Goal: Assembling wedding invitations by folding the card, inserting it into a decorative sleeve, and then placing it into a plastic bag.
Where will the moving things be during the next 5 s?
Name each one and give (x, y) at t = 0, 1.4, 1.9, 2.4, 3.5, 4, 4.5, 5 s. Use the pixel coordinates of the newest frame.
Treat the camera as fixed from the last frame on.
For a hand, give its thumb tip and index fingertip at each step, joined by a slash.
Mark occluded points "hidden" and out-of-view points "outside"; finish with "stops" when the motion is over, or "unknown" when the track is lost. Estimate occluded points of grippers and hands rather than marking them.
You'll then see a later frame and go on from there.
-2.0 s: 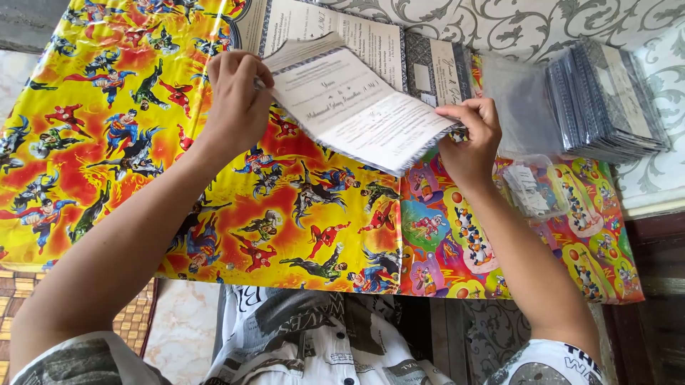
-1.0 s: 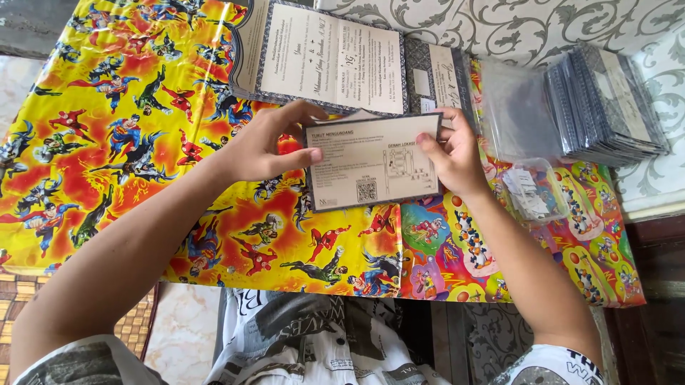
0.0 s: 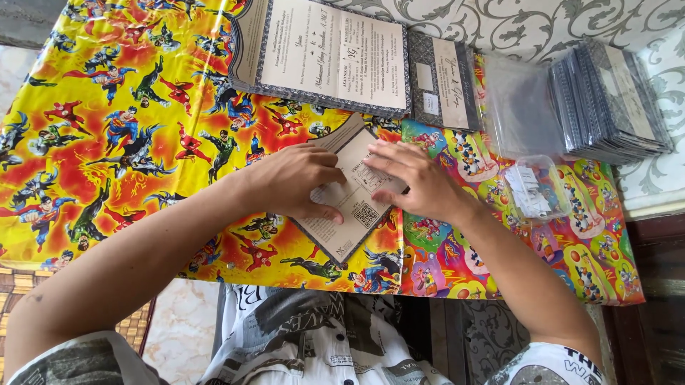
cream wedding invitation card with dark scalloped flap: (345, 195) (338, 208) (354, 215) (371, 206) (383, 208) stops
left hand: (344, 225)/(342, 188) (350, 220)/(343, 147) (345, 194)/(319, 154) (345, 176)/(343, 164) (344, 181)/(332, 167) (339, 179)/(334, 164) (352, 189)/(350, 166) (344, 181)/(339, 164)
right hand: (367, 200)/(362, 165) (380, 188)/(379, 193) (402, 188)/(398, 190) (369, 177)/(359, 158) (446, 181)/(434, 176) (413, 167)/(405, 152) (374, 184)/(367, 162) (430, 178)/(427, 172)

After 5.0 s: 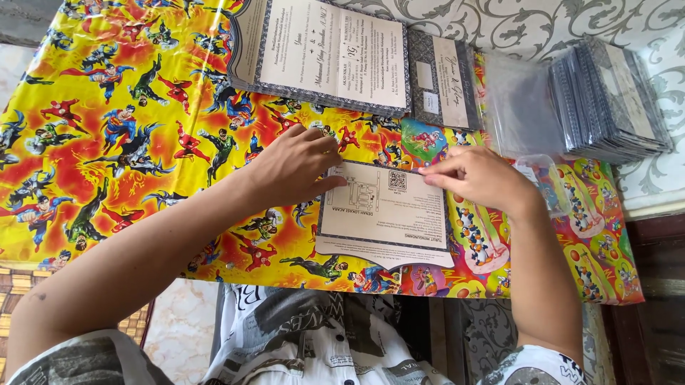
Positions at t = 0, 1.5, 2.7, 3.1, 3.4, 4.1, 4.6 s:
cream wedding invitation card with dark scalloped flap: (384, 213) (360, 214) (384, 238) (375, 230) (374, 227) (377, 234) (384, 237)
left hand: (343, 180)/(339, 163) (335, 169)/(329, 171) (353, 185)/(346, 187) (344, 181)/(337, 183) (340, 178)/(334, 181) (344, 186)/(339, 187) (350, 191)/(345, 189)
right hand: (430, 177)/(427, 172) (418, 165)/(415, 166) (375, 184)/(378, 186) (405, 169)/(412, 176) (413, 164)/(422, 175) (374, 182)/(372, 172) (364, 185)/(368, 185)

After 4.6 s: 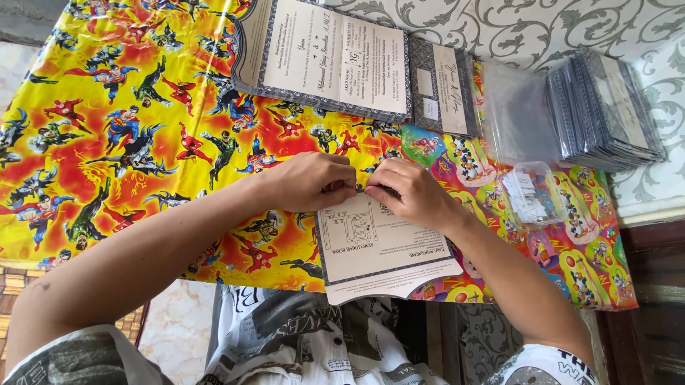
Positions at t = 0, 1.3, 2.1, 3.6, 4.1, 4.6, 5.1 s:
cream wedding invitation card with dark scalloped flap: (384, 241) (367, 218) (381, 211) (358, 228) (373, 222) (414, 187) (362, 226)
left hand: (351, 194)/(346, 193) (332, 172)/(327, 173) (330, 169)/(325, 171) (337, 181)/(333, 180) (342, 174)/(336, 173) (318, 140)/(311, 144) (340, 177)/(335, 179)
right hand: (366, 189)/(369, 188) (413, 147)/(417, 157) (425, 139)/(428, 148) (386, 166)/(390, 163) (381, 166)/(384, 167) (432, 139)/(437, 141) (380, 169)/(384, 169)

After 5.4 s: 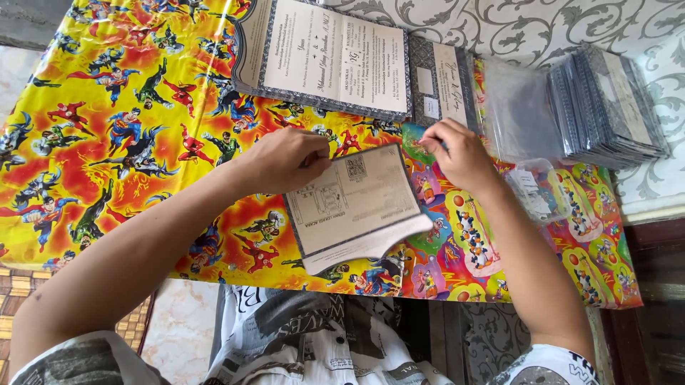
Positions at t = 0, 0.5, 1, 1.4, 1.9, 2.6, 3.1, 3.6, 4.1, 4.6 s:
cream wedding invitation card with dark scalloped flap: (355, 207) (351, 197) (345, 200) (351, 195) (351, 198) (351, 216) (372, 225) (365, 211) (358, 191) (374, 187)
left hand: (325, 163)/(321, 167) (314, 172)/(307, 167) (337, 199)/(332, 171) (343, 207)/(334, 166) (349, 196)/(346, 141) (340, 178)/(330, 162) (355, 183)/(349, 178) (350, 166)/(347, 176) (333, 146)/(329, 157) (326, 148)/(323, 158)
right hand: (421, 141)/(425, 144) (412, 174)/(418, 175) (404, 180)/(404, 173) (398, 172)/(391, 166) (372, 202)/(359, 187) (378, 195)/(367, 191) (372, 184)/(372, 182) (396, 169)/(392, 179) (422, 146)/(419, 156) (429, 139)/(429, 146)

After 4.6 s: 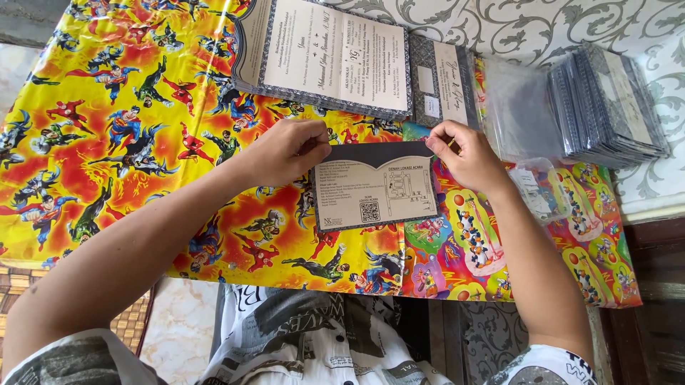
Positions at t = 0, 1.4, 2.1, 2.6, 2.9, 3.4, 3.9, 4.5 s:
cream wedding invitation card with dark scalloped flap: (375, 186) (380, 219) (354, 200) (353, 212) (368, 216) (364, 215) (367, 214) (385, 206)
left hand: (326, 146)/(323, 157) (348, 186)/(339, 184) (327, 161)/(321, 158) (339, 177)/(330, 172) (351, 183)/(343, 181) (348, 176)/(340, 175) (353, 173)/(348, 172) (344, 168)/(340, 169)
right hand: (430, 138)/(429, 145) (388, 175)/(390, 179) (410, 154)/(415, 162) (397, 163)/(400, 168) (376, 176)/(378, 175) (402, 165)/(405, 169) (381, 175)/(384, 174) (404, 157)/(410, 161)

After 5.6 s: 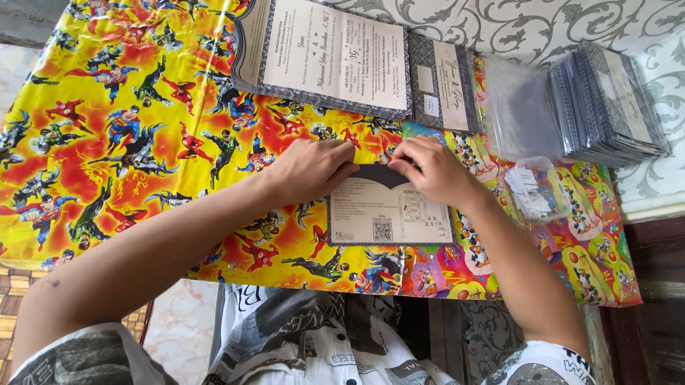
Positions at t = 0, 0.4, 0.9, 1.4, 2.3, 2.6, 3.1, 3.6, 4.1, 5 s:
cream wedding invitation card with dark scalloped flap: (390, 204) (387, 197) (383, 197) (391, 202) (393, 208) (399, 226) (361, 184) (388, 160) (383, 196) (411, 196)
left hand: (351, 163)/(349, 167) (347, 158)/(343, 159) (342, 159)/(335, 159) (352, 164)/(349, 166) (350, 163)/(340, 170) (357, 176)/(349, 180) (319, 126)/(309, 133) (321, 128)/(318, 141) (332, 152)/(329, 157) (342, 171)/(339, 173)
right hand: (387, 164)/(392, 167) (404, 160)/(408, 162) (403, 158)/(409, 157) (397, 159)/(400, 162) (391, 166)/(397, 173) (374, 177)/(384, 182) (426, 149)/(431, 163) (433, 134)/(453, 116) (405, 160)/(408, 143) (424, 151)/(423, 154)

